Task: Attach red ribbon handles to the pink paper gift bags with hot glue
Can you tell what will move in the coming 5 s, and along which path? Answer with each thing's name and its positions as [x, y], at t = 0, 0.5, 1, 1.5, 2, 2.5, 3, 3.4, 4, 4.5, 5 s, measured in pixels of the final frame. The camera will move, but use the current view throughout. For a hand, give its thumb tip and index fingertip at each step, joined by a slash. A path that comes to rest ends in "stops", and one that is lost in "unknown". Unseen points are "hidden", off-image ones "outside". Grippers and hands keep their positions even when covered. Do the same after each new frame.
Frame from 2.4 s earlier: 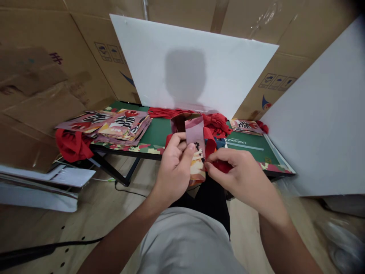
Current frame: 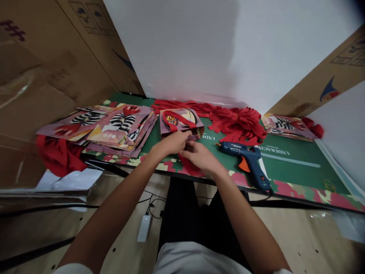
left hand: [185, 141]/[189, 141] [184, 143]/[190, 138] [181, 164]/[179, 156] [172, 158]/[176, 149] [174, 150]/[175, 148] [172, 147]/[170, 138] [174, 146]/[169, 138] stops
right hand: [181, 151]/[179, 147] [193, 146]/[189, 134] [193, 146]/[189, 140] [192, 146]/[188, 138] [192, 147]/[187, 143] [189, 148]/[185, 144] [189, 149]/[185, 144] [189, 149]/[186, 143] [196, 144]/[191, 142] [255, 170]/[262, 174] [248, 167]/[253, 169]

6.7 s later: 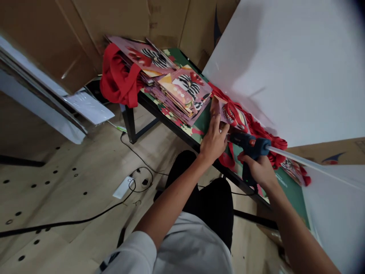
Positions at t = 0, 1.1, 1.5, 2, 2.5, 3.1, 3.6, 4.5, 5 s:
blue hot glue gun: [251, 148] [256, 147] [255, 149] [252, 145] [254, 146] [256, 148] [268, 157] [251, 142] [251, 142]
right hand: [240, 156]/[240, 159] [245, 156]/[244, 159] [246, 156]/[244, 159] [243, 155]/[241, 157] [245, 156]/[243, 158] [248, 158]/[246, 160] [258, 164]/[252, 159] [243, 152]/[240, 152] [244, 152]/[239, 154]

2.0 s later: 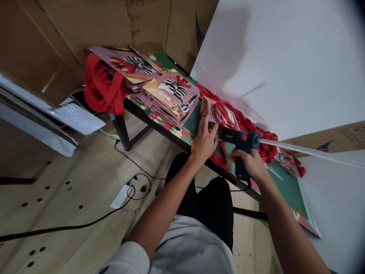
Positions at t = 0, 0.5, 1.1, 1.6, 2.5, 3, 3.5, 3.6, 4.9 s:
blue hot glue gun: [242, 142] [244, 144] [246, 145] [258, 153] [239, 139] [239, 139] [244, 141] stops
right hand: [234, 153]/[233, 155] [236, 154]/[235, 156] [239, 156]/[238, 158] [249, 161]/[244, 156] [234, 150]/[231, 150] [235, 150]/[231, 153] [239, 153]/[238, 156] [239, 152]/[238, 157] [241, 153]/[244, 157]

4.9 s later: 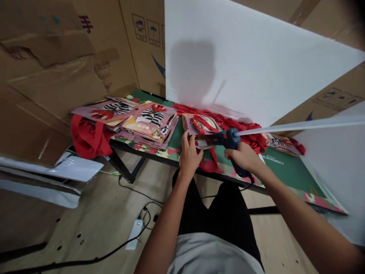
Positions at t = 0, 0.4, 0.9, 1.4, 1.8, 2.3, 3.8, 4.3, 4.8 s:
blue hot glue gun: [226, 141] [233, 143] [220, 142] [219, 141] [221, 140] [227, 140] [229, 140] [230, 139] [225, 139]
right hand: [226, 153]/[230, 156] [229, 155]/[225, 154] [219, 153]/[216, 154] [218, 154]/[214, 156] [220, 153]/[220, 157] [226, 153]/[227, 157] [227, 153]/[228, 155] [229, 152]/[230, 156] [227, 153]/[231, 156]

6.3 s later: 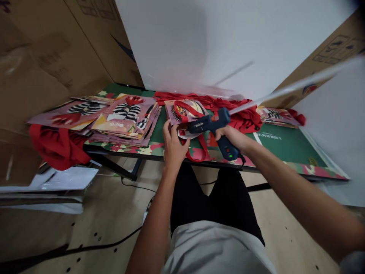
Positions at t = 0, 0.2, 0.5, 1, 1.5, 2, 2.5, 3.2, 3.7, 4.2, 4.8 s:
blue hot glue gun: [214, 125] [212, 130] [204, 129] [204, 129] [205, 129] [213, 127] [197, 125] [269, 131] [268, 139] [268, 145] [268, 145]
left hand: [187, 138]/[180, 126] [187, 138]/[180, 126] [187, 137]/[180, 126] [187, 137]/[180, 126] [187, 137]/[180, 126] [187, 137]/[180, 126] [188, 137]/[180, 126] [186, 137]/[180, 126] [186, 135]/[179, 125] [186, 134]/[178, 125] [173, 135]/[177, 126]
right hand: [214, 138]/[211, 139] [213, 144]/[209, 143] [207, 142]/[204, 143] [207, 142]/[204, 145] [209, 141]/[207, 144] [217, 140]/[215, 141] [205, 137]/[212, 135] [265, 143]/[258, 138] unknown

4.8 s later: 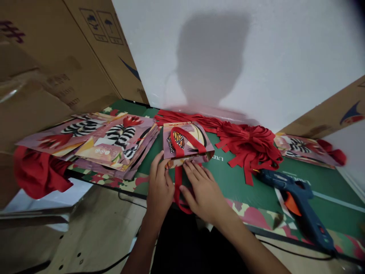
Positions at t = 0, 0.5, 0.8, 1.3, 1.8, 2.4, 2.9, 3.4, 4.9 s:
left hand: [165, 170]/[171, 158] [179, 175]/[181, 162] [181, 174]/[181, 160] [181, 174]/[183, 162] [181, 173]/[185, 161] [182, 169]/[186, 160] [176, 174]/[180, 160] [175, 180]/[178, 163] [181, 174]/[179, 165]
right hand: [183, 185]/[182, 165] [183, 173]/[181, 162] [187, 172]/[188, 159] [188, 173]/[192, 158] [186, 175]/[184, 159] [205, 177]/[197, 167] [204, 173]/[195, 164] [202, 175]/[196, 158] [195, 171]/[195, 159]

